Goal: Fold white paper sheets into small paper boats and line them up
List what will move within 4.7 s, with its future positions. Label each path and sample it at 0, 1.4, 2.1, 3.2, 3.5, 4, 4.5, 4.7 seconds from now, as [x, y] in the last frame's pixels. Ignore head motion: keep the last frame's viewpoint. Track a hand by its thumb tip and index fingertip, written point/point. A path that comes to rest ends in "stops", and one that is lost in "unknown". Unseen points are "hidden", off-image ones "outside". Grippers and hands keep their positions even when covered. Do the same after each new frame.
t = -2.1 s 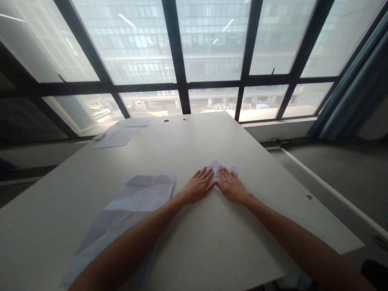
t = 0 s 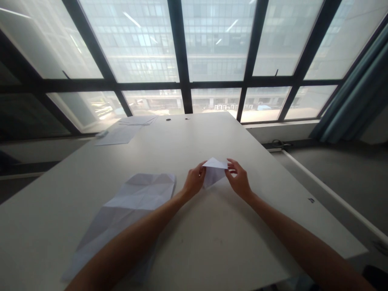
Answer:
small folded white paper: [215, 171] [219, 172] [220, 173] [218, 177] [218, 177] [215, 165] [220, 166] [226, 162]
left hand: [207, 166]/[209, 161] [209, 181]/[213, 169] [217, 186]/[217, 173] [213, 177]/[212, 173] [214, 183]/[212, 179] [210, 171]/[209, 168] [213, 174]/[212, 169] [212, 172]/[208, 163]
right hand: [226, 169]/[227, 159] [228, 174]/[228, 163] [229, 176]/[231, 170] [225, 177]/[225, 177] [226, 176]/[226, 176] [228, 164]/[233, 158] [219, 173]/[219, 173] [224, 168]/[225, 169]

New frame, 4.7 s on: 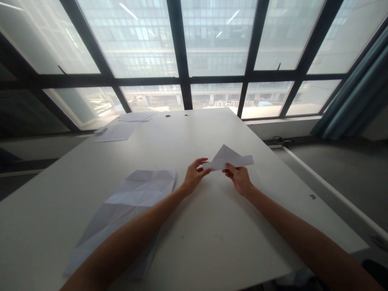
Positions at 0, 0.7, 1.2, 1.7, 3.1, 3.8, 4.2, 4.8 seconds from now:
left hand: [212, 169]/[208, 159] [210, 168]/[209, 169] [208, 165]/[207, 165] [209, 165]/[207, 163] [213, 166]/[214, 170] [213, 167]/[215, 171] [213, 167]/[214, 161] [209, 165]/[211, 166]
right hand: [224, 164]/[226, 165] [225, 165]/[228, 165] [225, 165]/[228, 164] [224, 166]/[226, 164] [223, 167]/[226, 164] [224, 166]/[227, 164] [223, 167]/[227, 167] [250, 149]/[243, 154]

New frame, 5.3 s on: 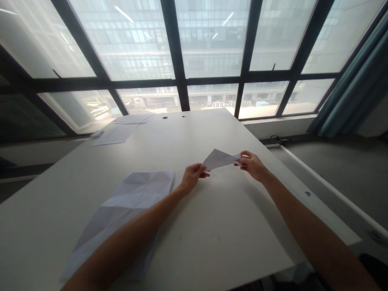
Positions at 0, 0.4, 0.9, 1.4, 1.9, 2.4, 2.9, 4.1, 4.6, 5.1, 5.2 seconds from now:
small folded white paper: [218, 159] [214, 156] [215, 157] [216, 157] [217, 158] [218, 160] [221, 169] [219, 170] [221, 170] [216, 170] [215, 170]
left hand: [207, 166]/[209, 168] [204, 164]/[206, 166] [205, 165]/[207, 167] [205, 165]/[207, 167] [206, 165]/[208, 167] [207, 167]/[207, 161] [212, 176]/[216, 171] [208, 182]/[220, 175] [207, 182]/[219, 175] [214, 180]/[214, 173] [215, 181]/[213, 168]
right hand: [238, 161]/[240, 156] [238, 159]/[234, 155] [236, 158]/[235, 160] [239, 154]/[243, 150] [236, 156]/[236, 157] [237, 159]/[236, 157] [238, 165]/[235, 159] [220, 174]/[224, 163] [228, 168]/[226, 159] [223, 175]/[221, 169] [223, 175]/[220, 169]

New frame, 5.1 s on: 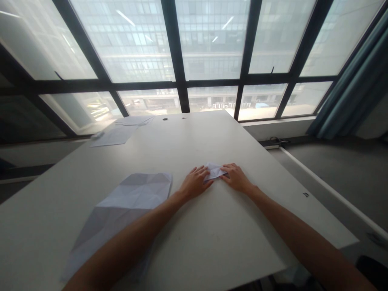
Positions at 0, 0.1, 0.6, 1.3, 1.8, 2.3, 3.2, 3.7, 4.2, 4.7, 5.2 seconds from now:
small folded white paper: [215, 171] [214, 171] [214, 172] [208, 174] [208, 172] [209, 168] [209, 164] [210, 165] [210, 166] [209, 168] [215, 178]
left hand: [212, 182]/[212, 174] [213, 182]/[211, 169] [206, 172]/[209, 166] [204, 166]/[205, 160] [201, 169]/[206, 160] [204, 170]/[205, 158] [209, 172]/[208, 166] [210, 175]/[210, 170] [208, 172]/[208, 169] [209, 171]/[207, 166] [213, 185]/[216, 171]
right hand: [222, 176]/[219, 170] [221, 177]/[218, 171] [223, 171]/[219, 159] [216, 176]/[211, 164] [219, 176]/[209, 164] [214, 173]/[221, 155] [213, 175]/[214, 167] [211, 177]/[211, 175] [212, 179]/[212, 176] [219, 169]/[220, 164] [223, 174]/[221, 170]

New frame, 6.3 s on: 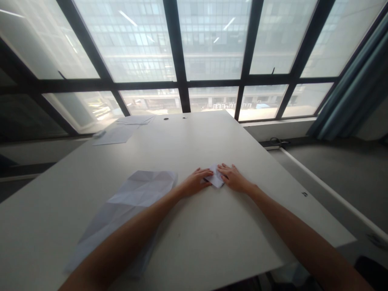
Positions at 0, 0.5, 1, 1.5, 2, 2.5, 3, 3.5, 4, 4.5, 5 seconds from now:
small folded white paper: [215, 177] [215, 178] [215, 176] [215, 178] [215, 177] [215, 177] [212, 174] [212, 164] [214, 169] stops
left hand: [211, 184]/[215, 175] [208, 173]/[209, 177] [206, 171]/[208, 171] [205, 174]/[205, 172] [207, 175]/[206, 172] [206, 175]/[207, 166] [205, 168]/[205, 170] [204, 168]/[207, 168] [207, 174]/[211, 174] [205, 172]/[204, 164] [207, 177]/[214, 174]
right hand: [222, 177]/[215, 169] [228, 179]/[216, 172] [223, 169]/[226, 175] [223, 172]/[224, 172] [221, 176]/[223, 171] [221, 173]/[221, 173] [219, 170]/[219, 171] [222, 168]/[220, 170] [223, 173]/[220, 173] [222, 172]/[221, 171] [219, 174]/[212, 171]

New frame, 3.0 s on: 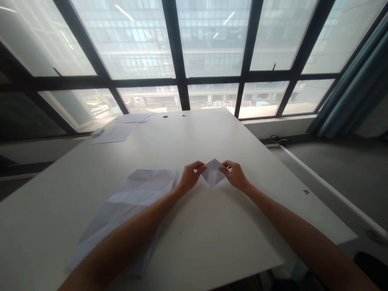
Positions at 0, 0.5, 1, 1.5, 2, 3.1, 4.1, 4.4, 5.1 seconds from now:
small folded white paper: [213, 172] [213, 162] [214, 167] [213, 170] [215, 170] [214, 173] [213, 173] [214, 171] [215, 169]
left hand: [206, 166]/[206, 168] [204, 166]/[207, 166] [208, 172]/[212, 172] [206, 170]/[204, 162] [208, 175]/[215, 172] [215, 182]/[215, 167] [213, 178]/[212, 173] [212, 175]/[212, 173] [210, 170]/[212, 162]
right hand: [220, 168]/[220, 169] [223, 166]/[221, 168] [224, 171]/[220, 171] [222, 170]/[222, 169] [219, 172]/[213, 169] [212, 177]/[213, 164] [214, 178]/[212, 169] [215, 175]/[212, 170] [221, 169]/[221, 157]

